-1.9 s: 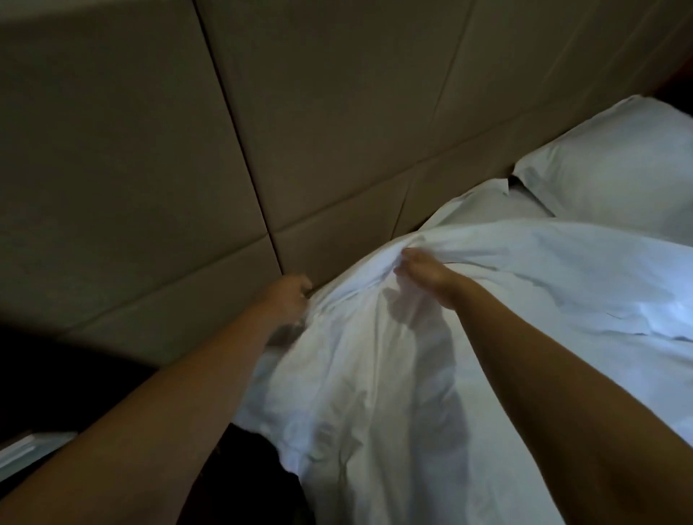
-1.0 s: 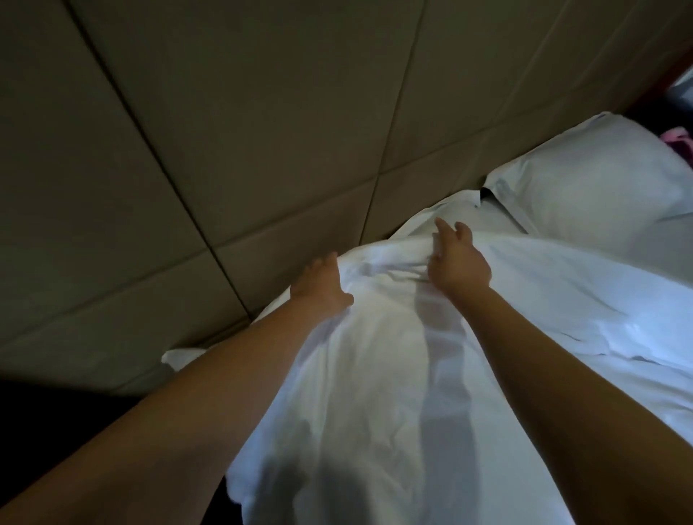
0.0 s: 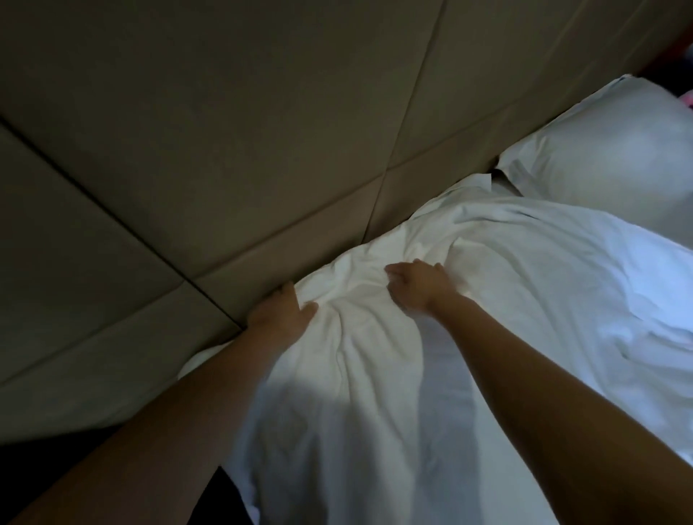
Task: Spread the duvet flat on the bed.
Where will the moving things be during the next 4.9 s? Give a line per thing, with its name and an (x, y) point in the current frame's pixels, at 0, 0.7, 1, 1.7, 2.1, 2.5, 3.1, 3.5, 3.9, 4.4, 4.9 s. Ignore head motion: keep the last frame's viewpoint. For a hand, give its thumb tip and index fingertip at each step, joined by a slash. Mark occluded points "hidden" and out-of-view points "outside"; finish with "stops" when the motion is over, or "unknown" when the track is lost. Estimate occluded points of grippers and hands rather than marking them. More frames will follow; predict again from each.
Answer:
white duvet: (509, 314) (475, 402) (428, 365) (407, 418) (603, 361) stops
left hand: (315, 302)/(288, 285) (220, 411)/(211, 370) (238, 399)/(219, 351) (143, 401)/(146, 377) (234, 494)/(237, 447) outside outside unknown
right hand: (394, 277)/(384, 280) (268, 421)/(275, 380) (254, 452)/(283, 385) (205, 427)/(207, 421) (316, 522)/(309, 495) outside unknown

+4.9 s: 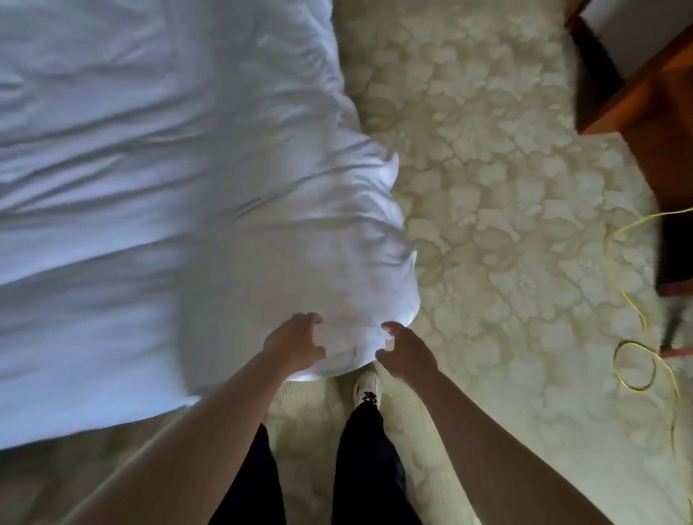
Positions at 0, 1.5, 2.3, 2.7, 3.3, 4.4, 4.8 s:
white duvet: (152, 184) (133, 273) (5, 167) stops
left hand: (321, 349)/(320, 316) (364, 431)/(363, 431) (510, 147)/(467, 130) outside outside outside outside
right hand: (380, 350)/(383, 321) (462, 415)/(465, 421) (618, 117)/(588, 93) outside outside outside outside

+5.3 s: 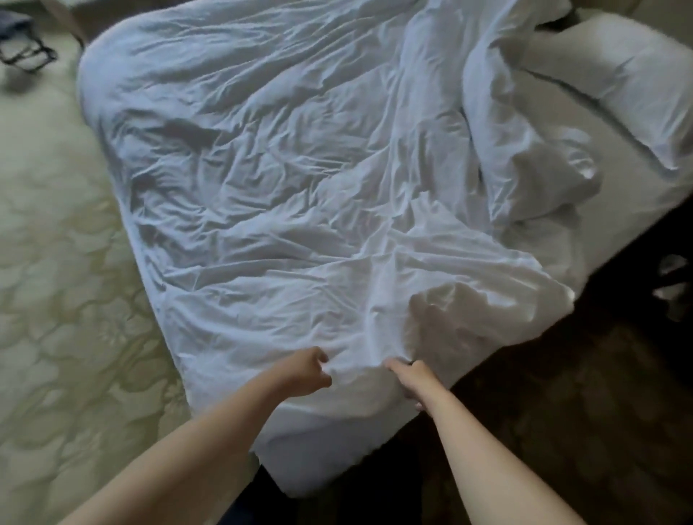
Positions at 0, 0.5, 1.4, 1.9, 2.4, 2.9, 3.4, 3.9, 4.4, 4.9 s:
white duvet: (336, 184) (388, 183) (343, 156) (328, 181) (360, 172) (450, 254) (469, 310) (356, 181) stops
left hand: (328, 379)/(324, 359) (359, 371)/(358, 379) (324, 282)/(285, 260) (320, 312)/(296, 270) (297, 311)/(292, 331) (312, 522)/outside outside outside/(374, 499) (614, 324)/(589, 301) (604, 203)/(571, 189)
right hand: (383, 362)/(403, 369) (384, 325)/(389, 337) (360, 303)/(343, 272) (355, 293)/(338, 272) (354, 280)/(368, 290) (397, 466)/(403, 442) outside (505, 467)/(486, 455) (666, 310)/(638, 288) (645, 188)/(627, 171)

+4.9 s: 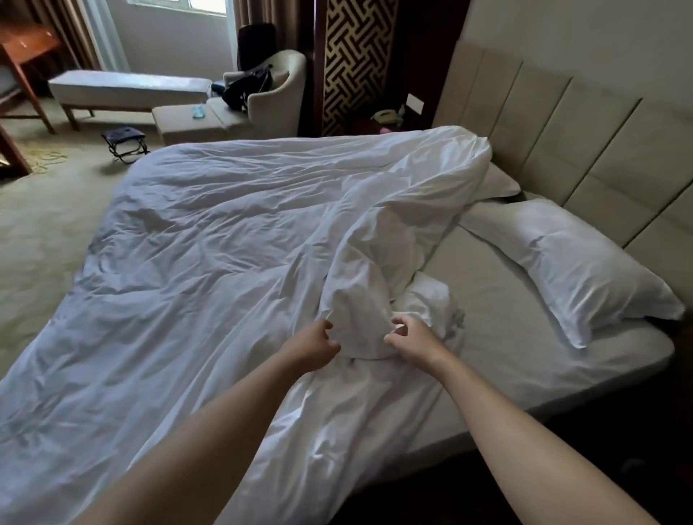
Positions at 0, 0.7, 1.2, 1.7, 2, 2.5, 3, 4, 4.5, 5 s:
white duvet: (260, 276) (275, 248) (317, 226) (519, 225) (548, 234) (530, 221) (549, 225) (386, 211) stops
left hand: (337, 344)/(330, 324) (369, 287)/(342, 292) (470, 220)/(464, 231) outside outside outside (687, 230)/outside (637, 215)/(631, 217) (586, 172)/(589, 171) (541, 170)/(528, 173)
right hand: (384, 339)/(390, 322) (407, 321)/(403, 321) (491, 268)/(486, 277) outside outside outside outside (671, 238)/(659, 238) (616, 177)/(607, 177) (557, 174)/(552, 175)

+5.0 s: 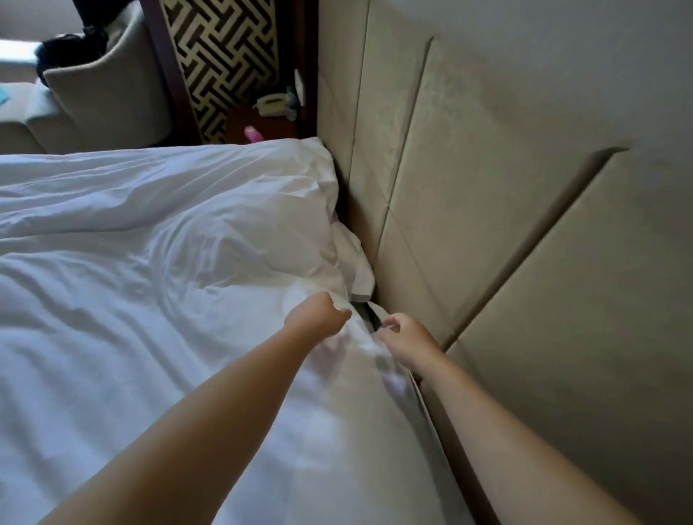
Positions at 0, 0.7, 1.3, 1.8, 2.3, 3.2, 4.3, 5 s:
white duvet: (162, 292) (191, 284) (200, 265) (218, 279) (186, 330) (197, 458) outside outside
left hand: (347, 308)/(330, 304) (327, 307)/(311, 307) (384, 229)/(385, 235) (369, 309)/(371, 295) (395, 433)/(392, 408) outside unknown
right hand: (380, 329)/(380, 322) (335, 338)/(333, 330) (393, 258)/(390, 242) (385, 338)/(379, 325) (429, 482)/(424, 444) outside unknown

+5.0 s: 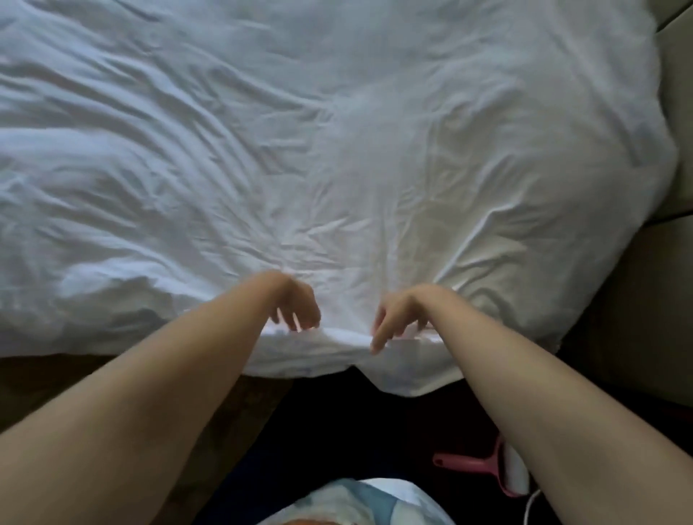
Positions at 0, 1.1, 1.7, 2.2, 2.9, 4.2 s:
white duvet: (303, 173) (214, 3) stops
left hand: (314, 324)/(309, 330) outside outside unknown
right hand: (373, 351)/(383, 344) outside outside outside unknown

